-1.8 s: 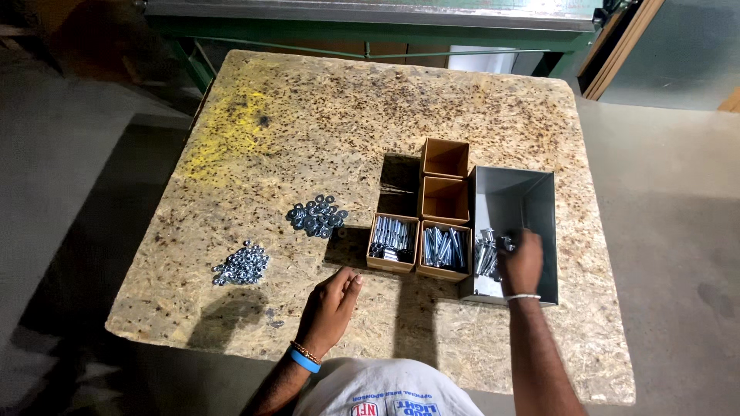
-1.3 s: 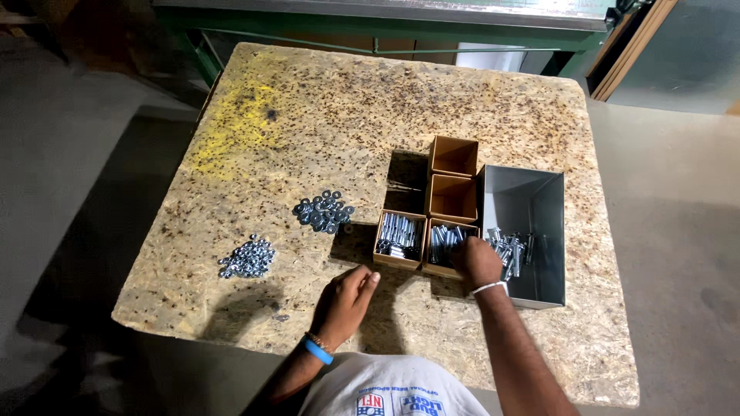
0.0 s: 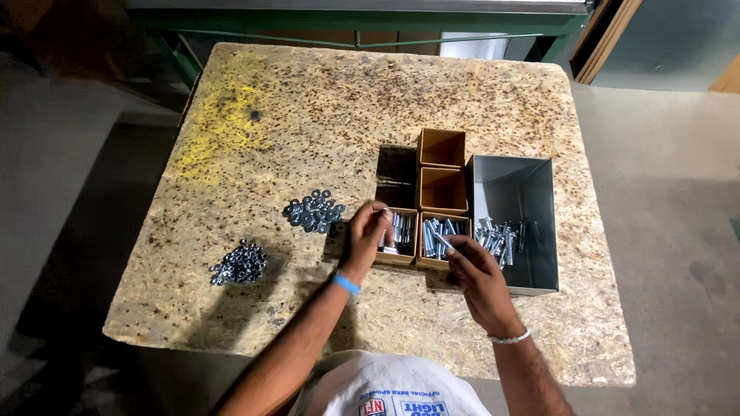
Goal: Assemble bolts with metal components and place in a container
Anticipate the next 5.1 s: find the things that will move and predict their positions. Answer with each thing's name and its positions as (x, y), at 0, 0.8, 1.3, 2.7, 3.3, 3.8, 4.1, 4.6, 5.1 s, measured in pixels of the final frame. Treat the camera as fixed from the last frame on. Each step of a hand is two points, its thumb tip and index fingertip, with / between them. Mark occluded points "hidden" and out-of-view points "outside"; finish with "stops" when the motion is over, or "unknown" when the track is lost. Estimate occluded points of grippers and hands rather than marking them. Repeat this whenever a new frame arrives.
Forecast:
long steel bolt: (445, 243) (377, 281) (406, 283) (384, 284) (398, 286) (397, 288) (401, 290) (403, 284) (416, 285)
steel sleeve tube: (386, 220) (375, 280) (404, 282) hidden hidden hidden hidden hidden (418, 285)
flat steel washer: hidden hidden hidden (381, 282) (396, 285) (395, 288) (398, 290) (399, 284) (402, 283)
left hand: (386, 214)/(391, 217) (395, 296)/(388, 258) (314, 223)/(305, 224) (272, 277)/(270, 273) (256, 279)/(261, 271) (382, 291)/(382, 278) (399, 299)/(396, 285) (394, 287)/(395, 277) (399, 289)/(399, 276)
right hand: (449, 253)/(441, 239) (382, 278)/(377, 277) (411, 283)/(412, 279) (388, 284)/(391, 282) (402, 288)/(408, 287) (407, 285)/(406, 287) (406, 289)/(410, 290) stops

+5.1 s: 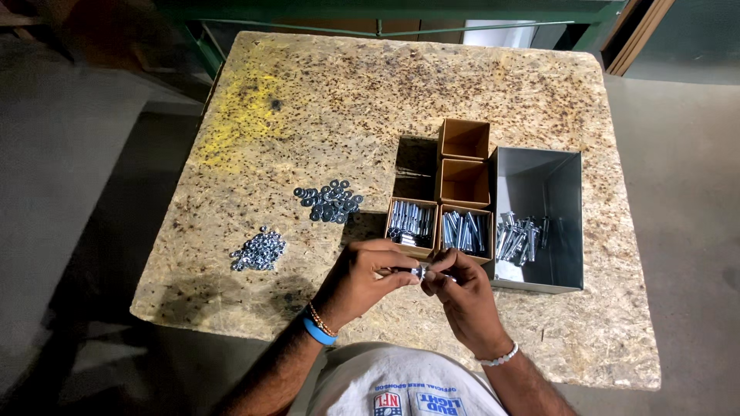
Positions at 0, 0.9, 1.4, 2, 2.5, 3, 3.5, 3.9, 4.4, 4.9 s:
long steel bolt: (437, 275) (428, 270) (422, 277) (435, 294) (522, 236) hidden hidden hidden hidden hidden
steel sleeve tube: (438, 275) (428, 277) (423, 278) (435, 295) hidden hidden hidden hidden hidden hidden
long steel bolt: hidden hidden hidden hidden hidden hidden hidden (529, 245) (482, 248) (464, 244)
left hand: (420, 278)/(420, 265) (414, 265)/(409, 271) (411, 273)/(409, 275) (421, 282)/(423, 280) (403, 271)/(407, 263) (391, 268)/(393, 267) (402, 257)/(395, 256) (407, 229)/(402, 215) (402, 213)/(398, 214) (399, 217)/(404, 216)
right hand: (427, 275)/(434, 277) (429, 271)/(435, 271) (426, 274)/(417, 277) (441, 288)/(432, 308) (516, 232)/(520, 228) (487, 232)/(489, 227) (476, 215)/(480, 213) (538, 231)/(525, 231) (489, 252)/(487, 248) (470, 254)/(462, 248)

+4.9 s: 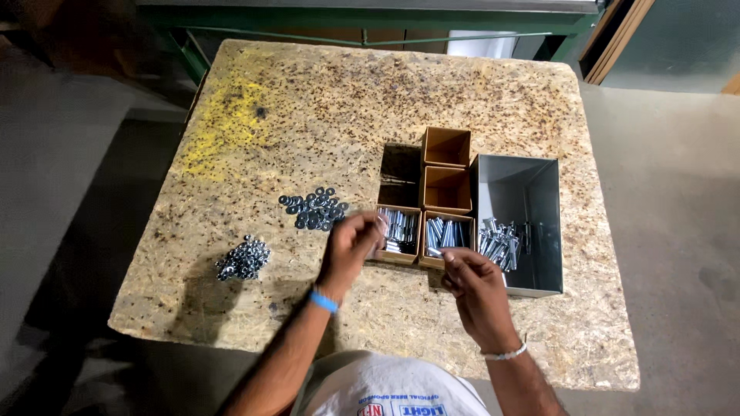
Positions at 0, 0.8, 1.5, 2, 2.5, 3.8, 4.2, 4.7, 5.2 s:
long steel bolt: (446, 251) (403, 290) (431, 283) (436, 278) (410, 277) (425, 279) (421, 285) (438, 293) (434, 290)
steel sleeve tube: (379, 231) (397, 290) (431, 283) (437, 279) (411, 278) hidden hidden (442, 294) (439, 291)
flat steel washer: hidden hidden hidden hidden (400, 272) (423, 277) (415, 284) stops
small steel hex nut: hidden hidden hidden hidden hidden hidden (377, 277) (414, 288) (411, 286)
left hand: (382, 226)/(388, 224) (402, 297)/(415, 269) (318, 229)/(317, 230) (317, 227)/(316, 226) (397, 274)/(399, 259) (269, 260)/(271, 259) (383, 284)/(383, 273) (419, 295)/(418, 284) (412, 290)/(417, 274)
right hand: (452, 261)/(444, 256) (406, 280)/(388, 271) (433, 278)/(436, 287) (437, 274)/(437, 275) (414, 279)/(415, 285) (433, 281)/(438, 290) (425, 289)/(427, 294) (426, 294)/(430, 296) (427, 290)/(426, 291)

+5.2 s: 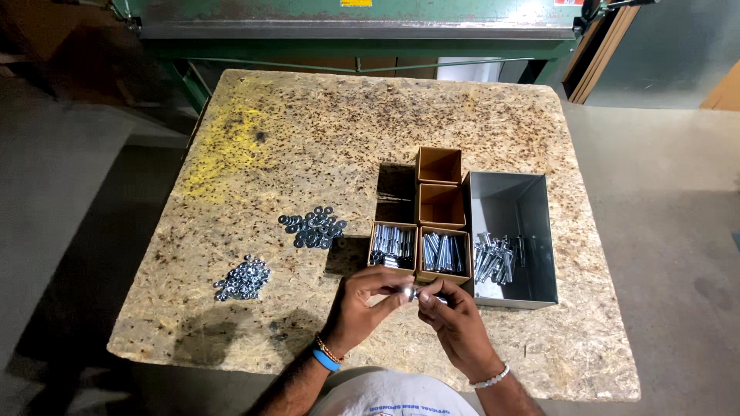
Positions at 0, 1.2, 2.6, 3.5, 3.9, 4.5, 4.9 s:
long steel bolt: hidden hidden hidden (459, 258) (444, 263) (392, 287) (389, 288)
steel sleeve tube: hidden hidden hidden (386, 236) (381, 247) (384, 287) (390, 288)
left hand: (408, 297)/(412, 281) (402, 284)/(395, 299) (390, 281)/(378, 298) (390, 243)/(388, 235) (399, 249)/(397, 243) (393, 292)/(392, 282) (334, 249)/(332, 242)
right hand: (423, 297)/(422, 298) (414, 301)/(412, 295) (438, 253)/(453, 255) (468, 264)/(458, 261) (434, 259)/(432, 257) (401, 280)/(392, 288) (401, 289)/(401, 293)

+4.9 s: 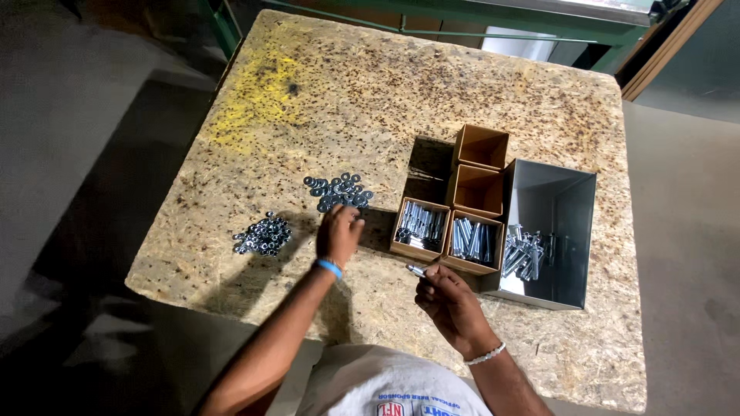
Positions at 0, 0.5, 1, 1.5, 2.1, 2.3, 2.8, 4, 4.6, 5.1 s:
long steel bolt: (417, 272) (432, 276) (421, 269) (408, 267) (426, 270) (433, 276) (445, 283) (438, 285) (440, 280) (428, 287)
steel sleeve tube: (419, 272) (434, 276) (422, 270) (409, 268) (430, 275) (437, 277) (448, 285) (441, 287) (444, 282) (429, 287)
flat steel washer: hidden hidden (411, 260) (401, 260) (421, 266) (421, 272) (427, 276) (422, 279) (423, 274) (419, 283)
small steel hex nut: hidden hidden hidden hidden hidden (378, 251) (422, 276) (420, 281) (419, 273) (416, 282)
left hand: (360, 221)/(358, 213) (354, 223)/(353, 221) (410, 265)/(411, 252) (324, 252)/(329, 241) (312, 232)/(313, 226) (379, 258)/(380, 241) (426, 287)/(428, 269) (423, 288)/(428, 268) (411, 266)/(416, 260) (417, 277)/(404, 287)
right hand: (430, 275)/(430, 279) (443, 280)/(444, 287) (431, 272)/(434, 280) (414, 266)/(417, 274) (432, 277)/(437, 284) (434, 280)/(436, 284) (441, 287)/(443, 291) (439, 287)/(441, 294) (439, 283)/(443, 290) (432, 290)/(427, 289)

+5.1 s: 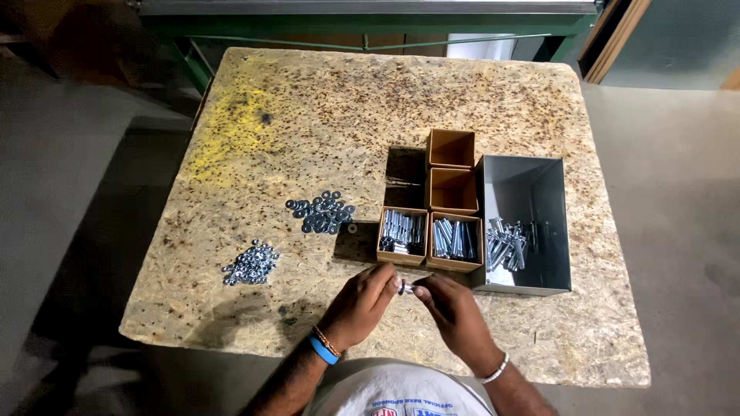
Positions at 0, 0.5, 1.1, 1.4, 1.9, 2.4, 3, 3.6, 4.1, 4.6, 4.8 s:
long steel bolt: (410, 289) (442, 275) (501, 242) hidden hidden hidden hidden hidden hidden hidden hidden
steel sleeve tube: (412, 289) (443, 277) hidden hidden hidden hidden hidden hidden hidden hidden hidden
flat steel washer: (402, 287) (438, 272) hidden hidden hidden hidden hidden hidden hidden hidden hidden
long steel bolt: hidden hidden hidden hidden hidden (479, 244) (454, 245) (412, 255) (422, 272) (402, 284) (402, 292)
steel sleeve tube: hidden hidden hidden hidden hidden hidden (394, 225) (380, 267) (373, 279) (382, 289) (389, 294)
left hand: (398, 280)/(388, 293) (415, 287)/(419, 282) (399, 287)/(399, 282) (399, 283)/(393, 290) (399, 247)/(393, 241) (402, 236)/(402, 229) (397, 225)/(397, 214) (381, 246)/(382, 247) (386, 284)/(389, 264) (394, 296)/(392, 269) (406, 307)/(410, 270)
right hand: (414, 291)/(412, 291) (457, 286)/(441, 293) (490, 239)/(495, 234) (451, 236)/(462, 244) (457, 238)/(465, 246) (468, 272)/(470, 249) (464, 253)/(456, 247) (422, 269)/(410, 263) (418, 272)/(421, 275) (411, 277)/(399, 273) (394, 293)/(385, 287)

